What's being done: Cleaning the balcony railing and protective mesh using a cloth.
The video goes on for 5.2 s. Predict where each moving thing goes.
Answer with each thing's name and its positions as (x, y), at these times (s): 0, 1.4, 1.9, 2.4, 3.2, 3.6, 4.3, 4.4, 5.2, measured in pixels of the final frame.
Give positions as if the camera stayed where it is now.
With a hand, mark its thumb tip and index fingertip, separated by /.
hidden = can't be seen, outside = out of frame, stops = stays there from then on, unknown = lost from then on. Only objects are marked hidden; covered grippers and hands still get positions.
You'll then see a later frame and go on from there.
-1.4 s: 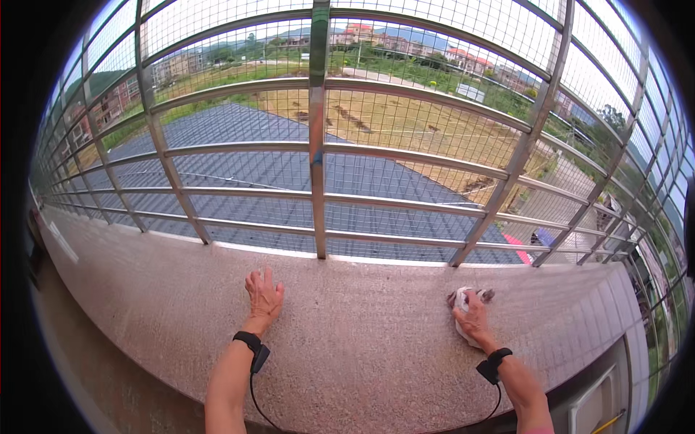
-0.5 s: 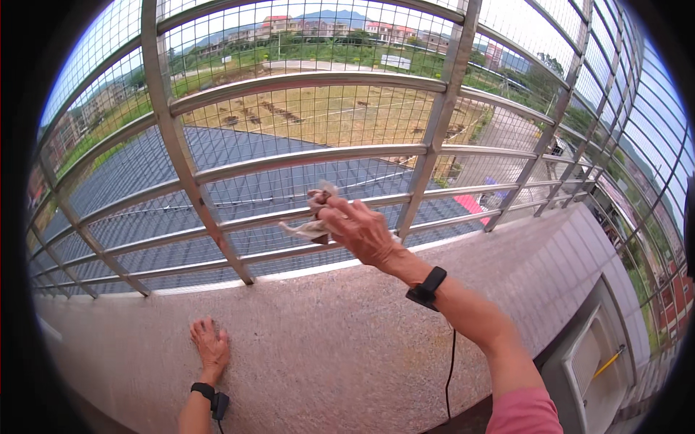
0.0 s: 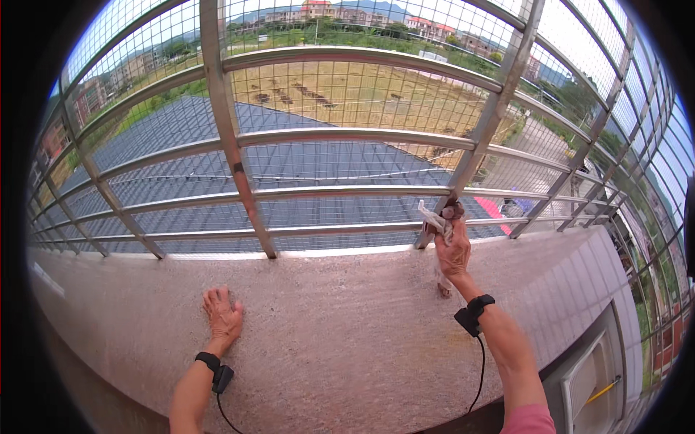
stained beige cleaning cloth: (443, 226) (418, 255) (456, 157) (260, 149) (485, 110) (410, 79) (269, 68) (343, 77) (473, 102)
right hand: (436, 233)/(445, 220) (425, 252)/(427, 241) (464, 142)/(481, 135) (262, 135)/(270, 115) (490, 95)/(512, 85) (427, 52)/(447, 49) (287, 69)/(291, 46) (357, 72)/(367, 55) (482, 126)/(481, 118)

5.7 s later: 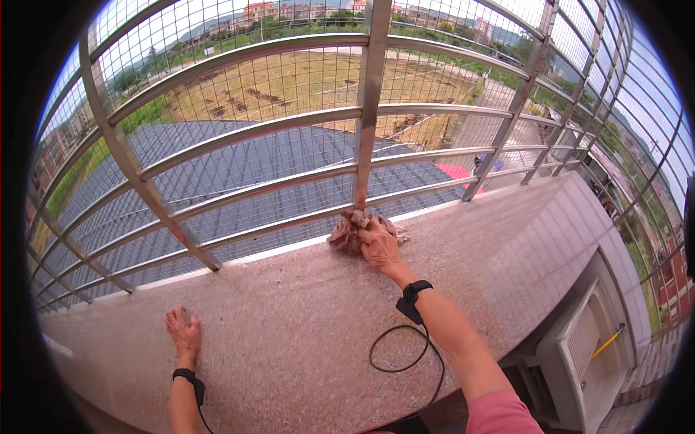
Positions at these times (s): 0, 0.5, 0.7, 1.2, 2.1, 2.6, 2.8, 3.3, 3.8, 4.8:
stained beige cleaning cloth: (358, 230) (435, 187) (429, 186) (372, 211) (201, 296) (201, 297) (199, 297) (134, 214) (119, 196) (170, 211)
left hand: (191, 321)/(179, 309) (189, 325)/(177, 313) (190, 323)/(178, 311) (195, 324)/(181, 312) (215, 312)/(197, 297) (203, 308)/(181, 279) (217, 318)/(217, 295) (139, 231)/(129, 211) (122, 210)/(112, 196) (181, 234)/(178, 234)
right hand: (364, 240)/(362, 235) (449, 169)/(452, 166) (432, 177)/(434, 174) (372, 207)/(376, 202) (204, 291)/(202, 288) (239, 276)/(238, 259) (252, 276)/(251, 265) (256, 284)/(254, 276) (267, 285)/(263, 278) (261, 288)/(257, 282)

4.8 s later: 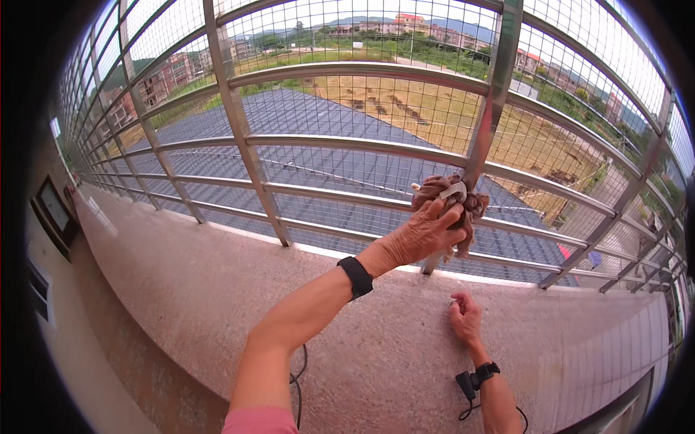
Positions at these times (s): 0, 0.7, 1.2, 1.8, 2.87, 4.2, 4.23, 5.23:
stained beige cleaning cloth: (452, 206) (286, 190) (417, 240) (295, 222) (423, 278) (351, 48) (393, 49) (264, 83)
left hand: (450, 233)/(456, 233) (278, 204)/(282, 189) (411, 260)/(424, 255) (292, 239)/(300, 230) (411, 287)/(414, 283) (396, 53)/(391, 54) (424, 65)/(419, 64) (259, 99)/(271, 70)

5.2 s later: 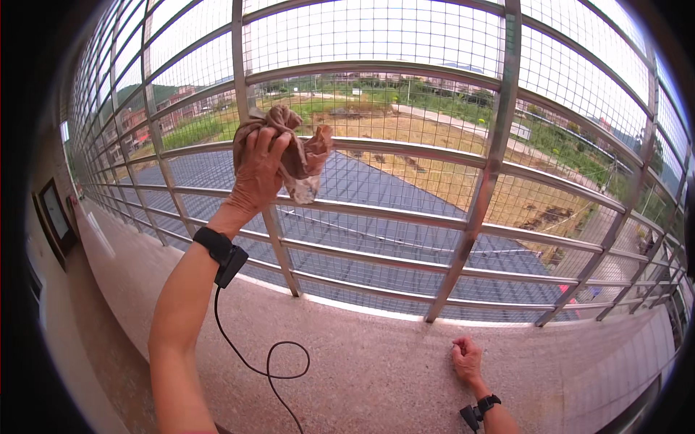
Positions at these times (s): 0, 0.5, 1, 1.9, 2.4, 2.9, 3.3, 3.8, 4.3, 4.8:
stained beige cleaning cloth: (287, 148) (245, 64) (420, 55) (303, 63) (350, 65) (369, 124) (242, 182) (219, 136) (246, 142) (213, 149)
left hand: (281, 162)/(294, 136) (250, 57)/(238, 52) (445, 63)/(456, 61) (299, 66)/(293, 54) (366, 60)/(358, 53) (370, 144)/(381, 130) (239, 189)/(240, 177) (227, 132)/(224, 125) (256, 149)/(246, 124) (219, 155)/(212, 134)
right hand: (457, 346)/(455, 345) (454, 345)/(454, 343) (451, 346)/(450, 343) (457, 346)/(457, 344) (453, 343)/(453, 341) (461, 344)/(460, 342) (470, 346)/(469, 344) (467, 344)/(467, 342) (423, 339)/(423, 336) (419, 343)/(421, 335)

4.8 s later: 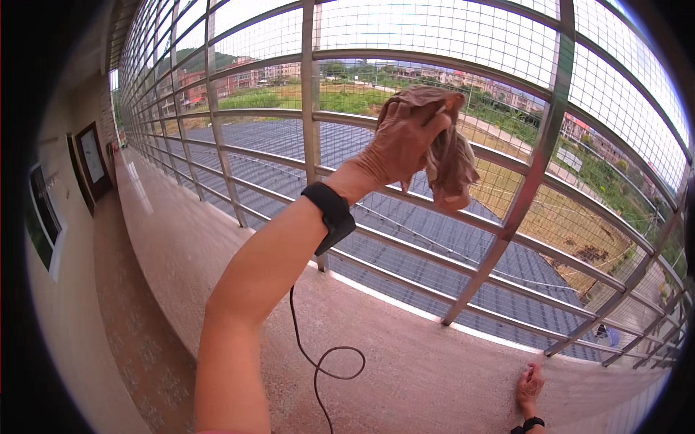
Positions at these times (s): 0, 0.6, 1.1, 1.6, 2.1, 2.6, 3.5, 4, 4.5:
stained beige cleaning cloth: (437, 139) (353, 112) (485, 149) (537, 84) (361, 48) (333, 73) (321, 170) (472, 274) (333, 219)
left hand: (437, 149)/(449, 119) (365, 109)/(359, 95) (496, 155)/(501, 129) (542, 100)/(551, 67) (369, 58)/(373, 29) (365, 75)/(347, 42) (335, 169)/(325, 142) (472, 299)/(489, 284) (339, 228)/(344, 208)

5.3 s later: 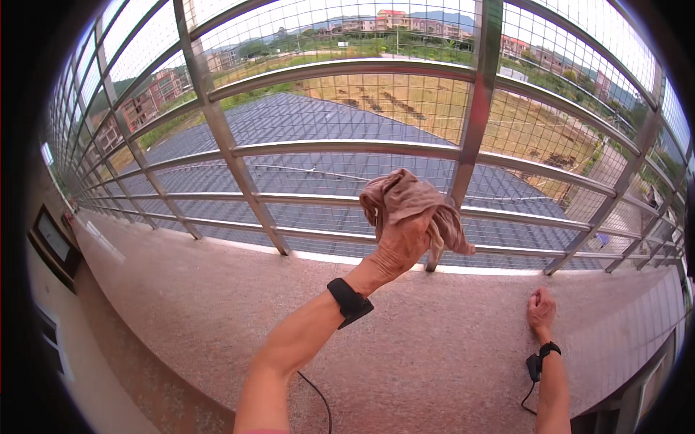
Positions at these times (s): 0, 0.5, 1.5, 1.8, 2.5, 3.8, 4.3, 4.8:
stained beige cleaning cloth: (413, 208) (259, 188) (327, 221) (329, 224) (369, 225) (349, 238) (394, 269) (279, 246)
left hand: (436, 229)/(441, 207) (267, 192)/(269, 176) (327, 222)/(313, 212) (333, 224)/(314, 219) (383, 220)/(384, 213) (365, 239)/(358, 232) (386, 278)/(391, 271) (301, 246)/(300, 244)

